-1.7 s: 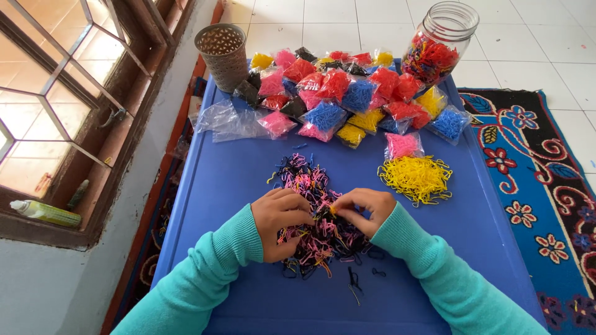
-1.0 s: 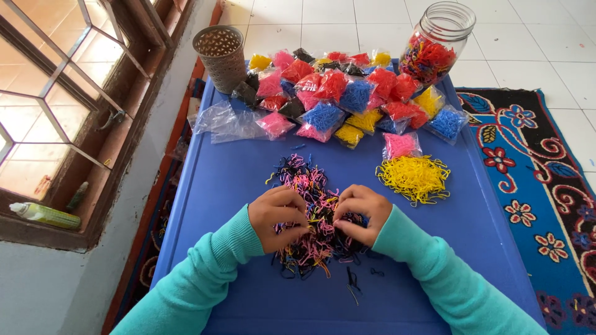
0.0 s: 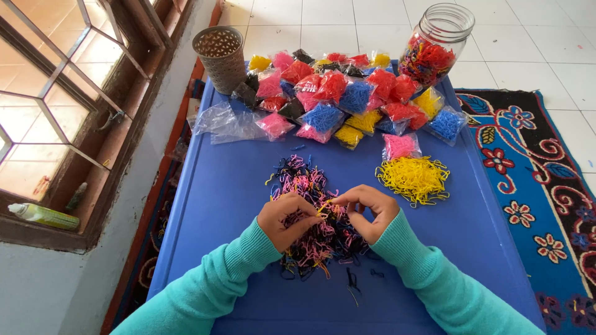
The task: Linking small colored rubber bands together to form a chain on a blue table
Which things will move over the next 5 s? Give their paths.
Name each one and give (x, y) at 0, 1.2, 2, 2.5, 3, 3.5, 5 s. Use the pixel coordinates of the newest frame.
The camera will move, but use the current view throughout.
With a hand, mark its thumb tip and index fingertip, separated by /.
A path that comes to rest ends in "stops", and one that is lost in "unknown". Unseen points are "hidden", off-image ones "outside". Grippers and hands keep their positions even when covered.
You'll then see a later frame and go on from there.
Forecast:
small bunch of yellow rubber bands: (326, 206) (403, 168) hidden hidden hidden hidden hidden
left hand: (318, 218)/(317, 216) (306, 225)/(307, 220) (315, 210)/(313, 210) (326, 227)/(322, 216) (319, 243)/(316, 235) (298, 220)/(310, 208) (325, 242)/(339, 217)
right hand: (344, 210)/(333, 204) (411, 175)/(400, 171) (335, 204)/(336, 204) (351, 197)/(346, 194) (383, 195)/(374, 193) (353, 215)/(354, 216) (342, 217)/(342, 211)

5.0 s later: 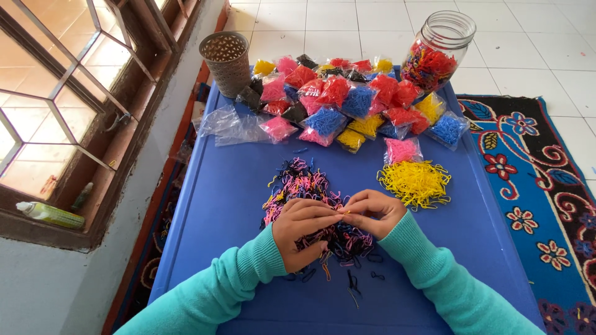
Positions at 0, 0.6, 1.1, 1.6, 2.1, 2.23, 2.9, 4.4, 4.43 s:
yellow rubber band: (341, 213) (333, 222) (331, 222) (330, 223) (422, 172) (428, 167) hidden hidden hidden
left hand: (327, 243)/(341, 219) (328, 223)/(326, 218) (324, 218)/(322, 213) (323, 217)/(320, 216) (300, 208)/(311, 210) (300, 206)/(311, 207) (302, 225)/(306, 198) (324, 238)/(322, 236) (323, 237)/(322, 236)
right hand: (344, 219)/(344, 213) (343, 213)/(337, 213) (337, 224)/(334, 222) (333, 225)/(336, 224) (423, 182)/(424, 170) (435, 176)/(426, 163) (319, 262)/(312, 232) (335, 231)/(328, 226) (337, 230)/(328, 224)

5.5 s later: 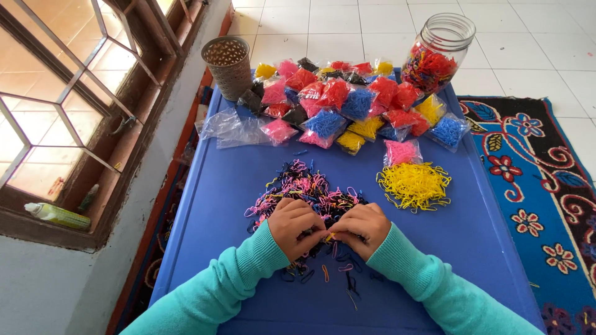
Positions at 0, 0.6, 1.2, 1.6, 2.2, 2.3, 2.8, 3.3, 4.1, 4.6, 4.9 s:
small bunch of yellow rubber bands: (330, 237) (342, 219) (334, 227) (339, 222) (337, 223) (363, 196) (428, 167) hidden hidden hidden hidden
left hand: (328, 232)/(322, 231) (321, 232)/(315, 231) (327, 233)/(319, 230) (327, 230)/(319, 228) (334, 237)/(331, 229) (325, 227)/(321, 221) (273, 185)/(278, 174) (314, 218)/(326, 197) (319, 221)/(311, 221) stops
right hand: (333, 235)/(329, 233) (343, 219)/(342, 215) (337, 229)/(334, 225) (341, 225)/(337, 214) (343, 220)/(338, 223) (368, 193)/(363, 194) (433, 173)/(429, 162) (346, 215)/(338, 195) (321, 216)/(322, 198) (338, 198)/(337, 194) (345, 196)/(346, 191)

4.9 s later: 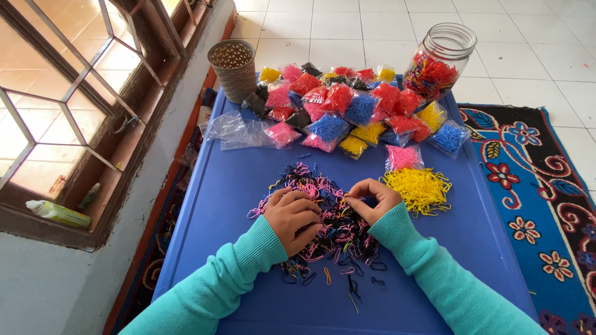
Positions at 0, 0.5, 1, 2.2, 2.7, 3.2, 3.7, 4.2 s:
left hand: (322, 224)/(318, 223) (329, 224)/(330, 202) (329, 221)/(324, 221) (280, 186)/(283, 175) (273, 185)/(271, 174) (280, 183)/(275, 187) (336, 230)/(329, 225) (332, 229)/(335, 231)
right hand: (347, 200)/(348, 195) (340, 209)/(335, 206) (336, 214)/(335, 211) (374, 185)/(382, 185) (382, 184)/(368, 184) (352, 209)/(342, 204) (331, 226)/(329, 232) (330, 227)/(335, 234)

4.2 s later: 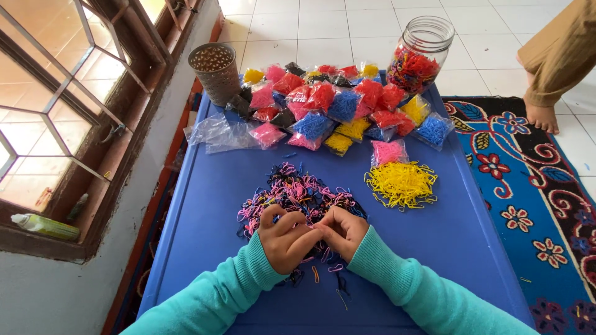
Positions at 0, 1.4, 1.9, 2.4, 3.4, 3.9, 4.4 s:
pile of mixed pink, black and blue rubber bands: (302, 220) (301, 226) (308, 228) (306, 230) (305, 237) stops
left hand: (316, 228)/(319, 230) (288, 208)/(284, 199) (315, 229)/(314, 218) (289, 206)/(286, 193) (300, 210)/(304, 208) stops
right hand: (316, 226)/(321, 233) (324, 255)/(314, 235) (338, 195)/(334, 190) (293, 195)/(292, 185) (317, 217)/(311, 202) (318, 205)/(316, 199) (316, 207)/(313, 206)

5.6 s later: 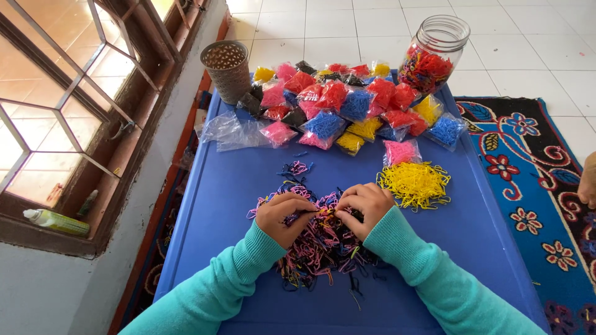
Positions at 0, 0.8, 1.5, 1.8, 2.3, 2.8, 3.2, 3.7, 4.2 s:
small bunch of yellow rubber bands: (333, 211) (330, 207) (366, 176) (415, 165) hidden hidden hidden hidden hidden
left hand: (313, 210)/(315, 209) (313, 209)/(315, 209) (298, 204)/(312, 204) (298, 209)/(315, 206) (319, 230)/(319, 216) (317, 219)/(316, 217) (282, 198)/(287, 189) (286, 205)/(283, 202) (311, 208)/(309, 206)
right hand: (337, 213)/(341, 212) (333, 211)/(332, 209) (369, 176)/(368, 178) (420, 171)/(418, 166) (353, 209)/(342, 209) (329, 222)/(330, 218) (338, 211)/(340, 209) (339, 205)/(339, 205) (336, 209)/(342, 209)

